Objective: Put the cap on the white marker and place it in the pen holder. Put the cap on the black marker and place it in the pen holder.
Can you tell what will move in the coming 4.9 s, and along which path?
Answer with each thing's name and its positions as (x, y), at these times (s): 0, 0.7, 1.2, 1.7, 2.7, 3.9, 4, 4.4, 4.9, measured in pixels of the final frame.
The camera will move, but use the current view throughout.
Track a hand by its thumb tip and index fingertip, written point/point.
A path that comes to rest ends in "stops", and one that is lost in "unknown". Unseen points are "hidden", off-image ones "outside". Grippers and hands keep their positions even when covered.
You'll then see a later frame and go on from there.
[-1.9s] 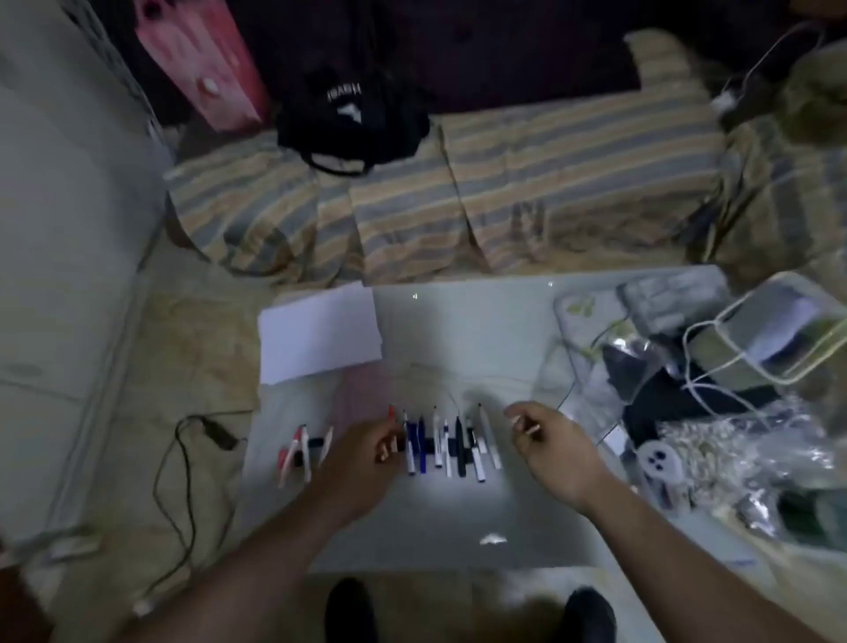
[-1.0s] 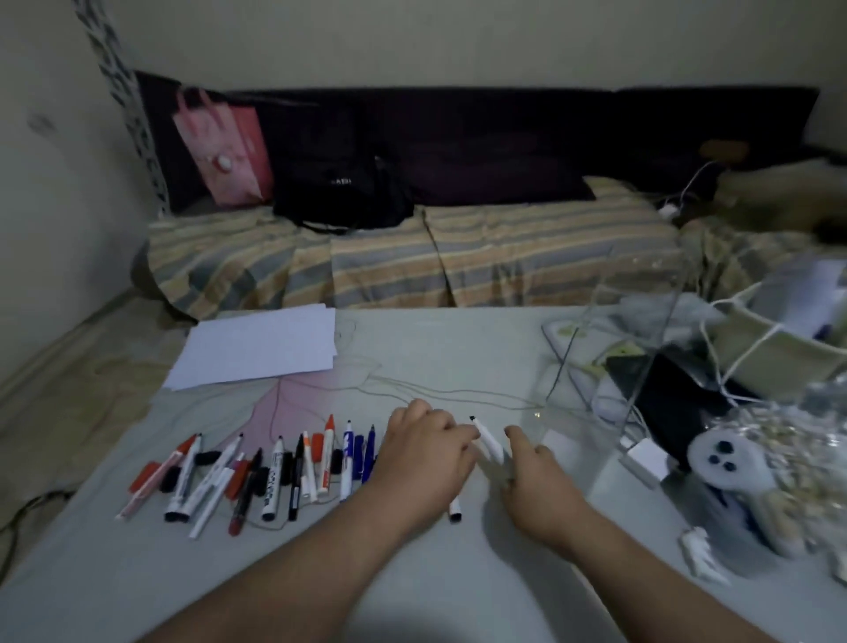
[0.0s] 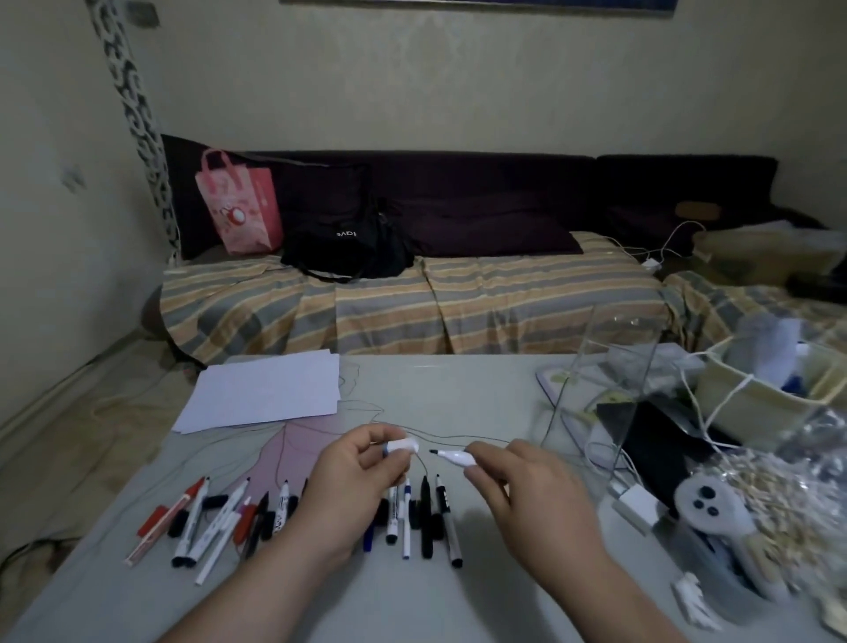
white marker: (461, 459) (444, 459) (452, 435) (526, 429) (558, 474) stops
white cap with light blue end: (401, 447) (422, 459) (437, 437) (503, 407) (548, 444) stops
black and white marker: (449, 522) (449, 522) (449, 522) (449, 522) (449, 522) (491, 455) (493, 442) (471, 454) (454, 458)
black marker cap: (438, 526) (438, 526) (438, 526) (438, 526) (438, 526) (420, 452) (420, 449) (422, 446) (434, 453)
left hand: (408, 452)/(408, 439) (420, 458)/(423, 464) (438, 434)/(430, 454) (466, 427)/(473, 414) (402, 497)/(423, 480) (412, 464)/(428, 442) (418, 464)/(425, 440) (419, 458)/(428, 437) (427, 452)/(433, 454)
right hand: (468, 468)/(474, 464) (432, 469)/(457, 470) (446, 445)/(452, 436) (519, 443)/(521, 448) (468, 528)/(451, 521) (501, 463)/(494, 464) (504, 452)/(500, 456) (466, 452)/(472, 450) (459, 463)/(464, 455)

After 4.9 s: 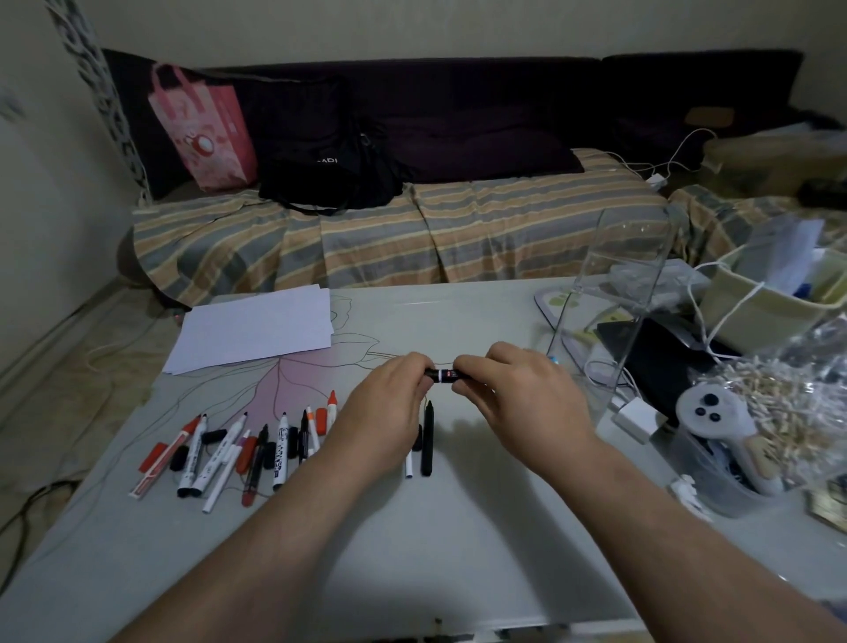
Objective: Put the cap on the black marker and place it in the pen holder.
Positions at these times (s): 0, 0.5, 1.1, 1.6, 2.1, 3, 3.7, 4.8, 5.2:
black and white marker: (453, 377) (469, 376) (635, 302) (575, 402) (566, 401) stops
black marker cap: (431, 375) (455, 369) (633, 271) (568, 368) (558, 372) stops
slim all-black marker: (427, 439) (427, 439) (427, 439) (427, 439) (424, 428) (491, 377) (463, 385) (573, 315) (610, 340)
slim black cap: (418, 439) (418, 439) (418, 439) (418, 439) (418, 439) (423, 392) (424, 381) (573, 280) (626, 302)
left hand: (424, 374)/(431, 377) (445, 370)/(449, 379) (423, 431)/(432, 419) (436, 441)/(449, 433) (397, 410)/(409, 403) (420, 405)/(428, 380) (426, 388)/(432, 369) (464, 372)/(460, 372) (407, 418)/(427, 415)
right hand: (458, 383)/(464, 375) (465, 381)/(462, 370) (627, 308)/(632, 246) (581, 365)/(562, 360) (432, 465)/(419, 454) (490, 378)/(485, 380) (465, 384)/(463, 376) (556, 316)/(567, 256) (605, 327)/(624, 286)

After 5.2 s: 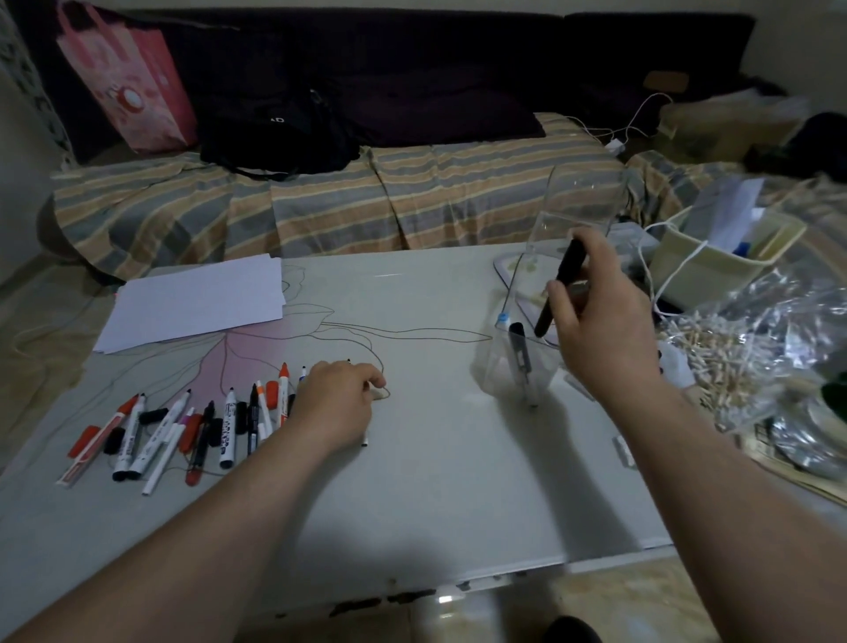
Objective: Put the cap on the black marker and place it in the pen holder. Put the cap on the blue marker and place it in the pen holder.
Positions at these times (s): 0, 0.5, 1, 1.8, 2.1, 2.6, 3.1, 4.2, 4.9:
slim all-black marker: (556, 294) (528, 375) stops
thin white marker with blue band: (365, 436) (365, 436) (394, 389) (443, 394) (438, 364) (418, 350) (412, 344) (420, 352) (525, 350)
small white cap: hidden hidden (362, 402) (371, 373) (375, 361) (388, 350) (373, 343) (397, 346) hidden
left hand: (361, 387)/(382, 383) (389, 411)/(392, 402) (334, 383)/(340, 374) (372, 405)/(378, 401) (379, 368)/(384, 361) (388, 358)/(390, 350) (363, 342)/(373, 342) (402, 345)/(407, 340) (322, 387)/(335, 382)
right hand: (554, 284)/(572, 241) (529, 331)/(531, 335) (382, 424)/(382, 410) (454, 413)/(454, 403) (448, 368)/(442, 376) (420, 347)/(419, 349) (417, 342)/(414, 344) (419, 352)/(408, 346) (532, 321)/(522, 305)

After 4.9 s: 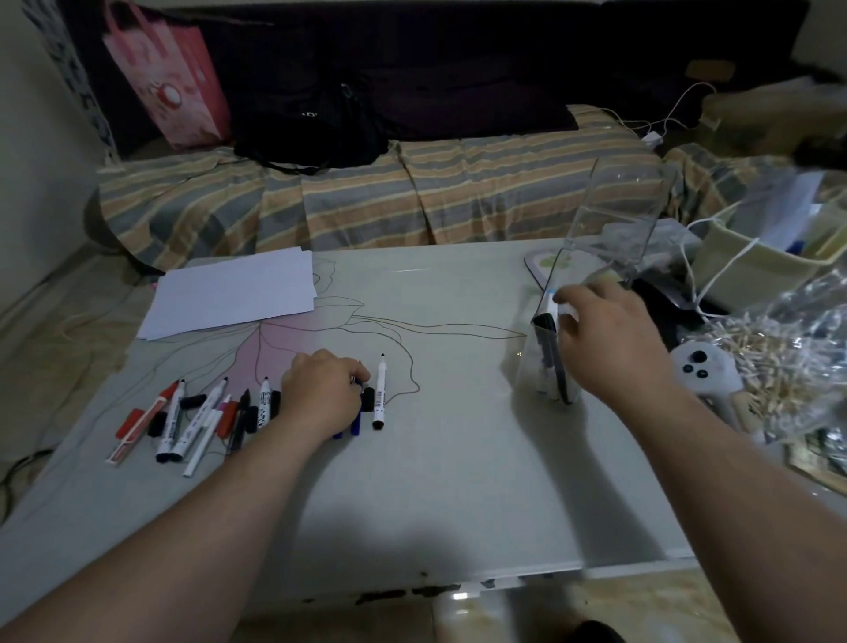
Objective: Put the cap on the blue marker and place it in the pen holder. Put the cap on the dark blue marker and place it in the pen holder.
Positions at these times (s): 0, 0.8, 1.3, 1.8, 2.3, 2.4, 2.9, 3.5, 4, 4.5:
thin white marker with blue band: (561, 347) (557, 371) hidden hidden hidden hidden hidden hidden hidden hidden
white whiteboard marker with black tip: (380, 392) (400, 425) (462, 321) (430, 330) (423, 347) (422, 343) (426, 353) (589, 280) (548, 360) (557, 368)
black marker cap: (367, 399) (389, 432) (398, 362) (382, 340) (397, 348) (396, 343) (396, 352) (589, 250) (544, 326) (555, 339)
dark blue marker: (356, 420) (356, 420) (356, 420) (356, 420) (356, 420) (356, 420) (356, 420) (356, 420) (344, 405) (335, 394)
left hand: (354, 378)/(367, 375) (406, 435)/(394, 415) (405, 376)/(407, 355) (394, 351)/(393, 329) (410, 359)/(413, 337) (409, 354)/(413, 335) (409, 360)/(413, 345) (488, 367)/(498, 343) (428, 380)/(450, 374) (327, 385)/(337, 371)
right hand: (570, 318)/(560, 302) (419, 424)/(412, 417) (484, 353)/(474, 338) (451, 329)/(451, 326) (432, 349)/(433, 344) (430, 349)/(433, 342) (429, 356)/(430, 350) (583, 285)/(597, 219) (561, 319)/(547, 315) (356, 435)/(349, 417)

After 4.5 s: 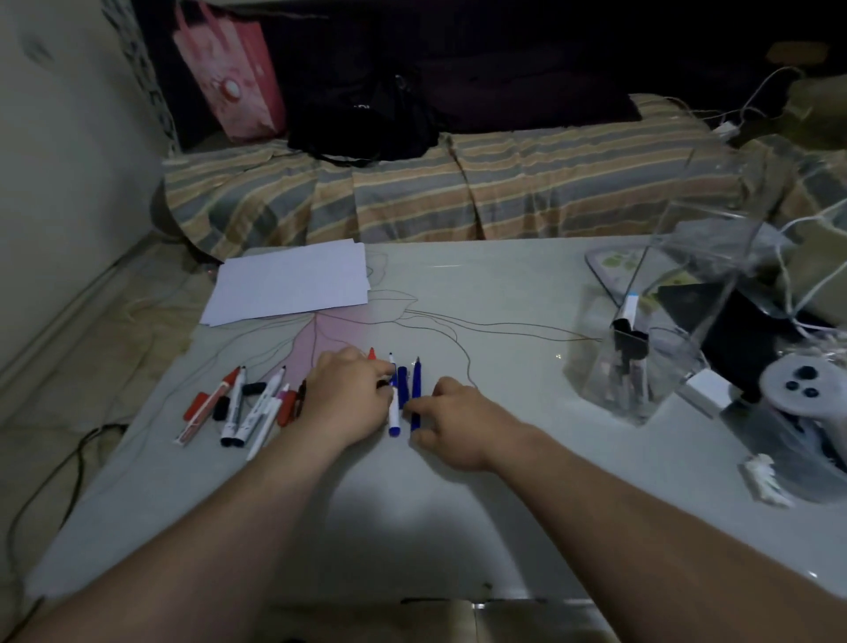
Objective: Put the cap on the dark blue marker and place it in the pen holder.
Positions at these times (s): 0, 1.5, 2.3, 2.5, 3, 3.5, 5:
dark blue marker: (416, 394) (519, 353) (517, 343) (528, 338) (733, 284) (667, 368) hidden
dark blue cap: (402, 387) (463, 357) (470, 339) (479, 331) (700, 264) hidden hidden
blue and white marker: (394, 402) (394, 402) (394, 402) (394, 402) (394, 402) (394, 402) (510, 331)
black marker cap: (392, 393) (392, 393) (392, 393) (392, 393) (392, 393) (392, 393) (439, 359)
left hand: (386, 381)/(396, 367) (455, 362)/(468, 355) (465, 338)/(471, 338) (476, 333)/(480, 333) (554, 360)/(575, 332) (519, 392)/(533, 387) (441, 370)/(452, 349)
right hand: (416, 434)/(407, 414) (502, 348)/(502, 345) (489, 348)/(490, 346) (483, 338)/(487, 336) (674, 291)/(679, 281) (655, 341)/(629, 322) (518, 340)/(506, 330)

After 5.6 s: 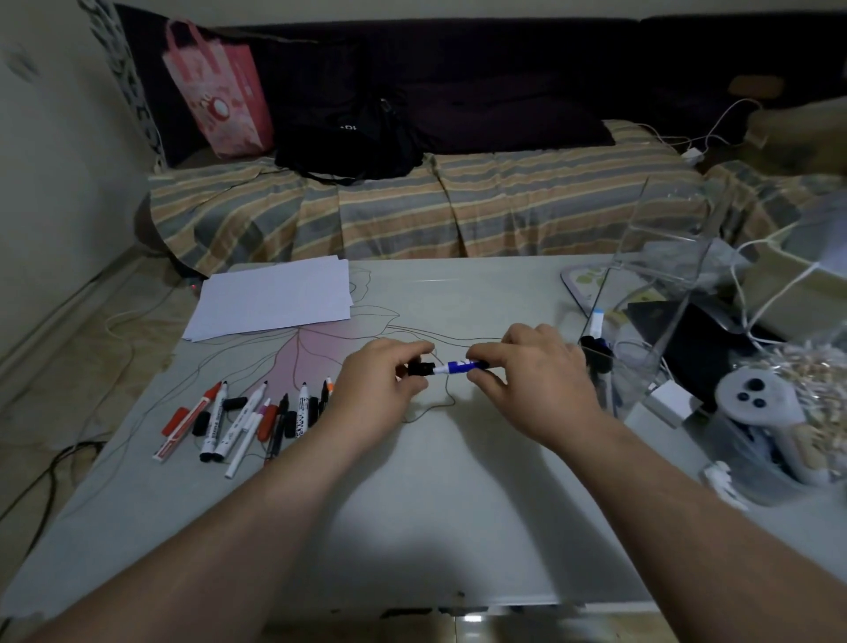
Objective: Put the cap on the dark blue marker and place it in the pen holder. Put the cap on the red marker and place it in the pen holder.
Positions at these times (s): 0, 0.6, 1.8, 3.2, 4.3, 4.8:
blue and white marker: (463, 367) (450, 364) (618, 379) stops
black marker cap: (420, 369) (429, 360) hidden (620, 355) stops
red and white marker: (381, 395) (381, 395) (381, 395) (492, 382) (473, 375) (478, 385)
red marker cap: (345, 393) (345, 393) (345, 393) (407, 380) (444, 369) (442, 374)
left hand: (424, 379)/(435, 348) (425, 360)/(440, 355) (482, 403)/(499, 401) (405, 389)/(414, 374) (436, 361)/(443, 373) (455, 371)/(451, 374)
right hand: (468, 364)/(467, 352) (449, 366)/(469, 374) (629, 353)/(609, 335) (508, 406)/(488, 381) (463, 377)/(467, 371) (468, 384)/(460, 365)

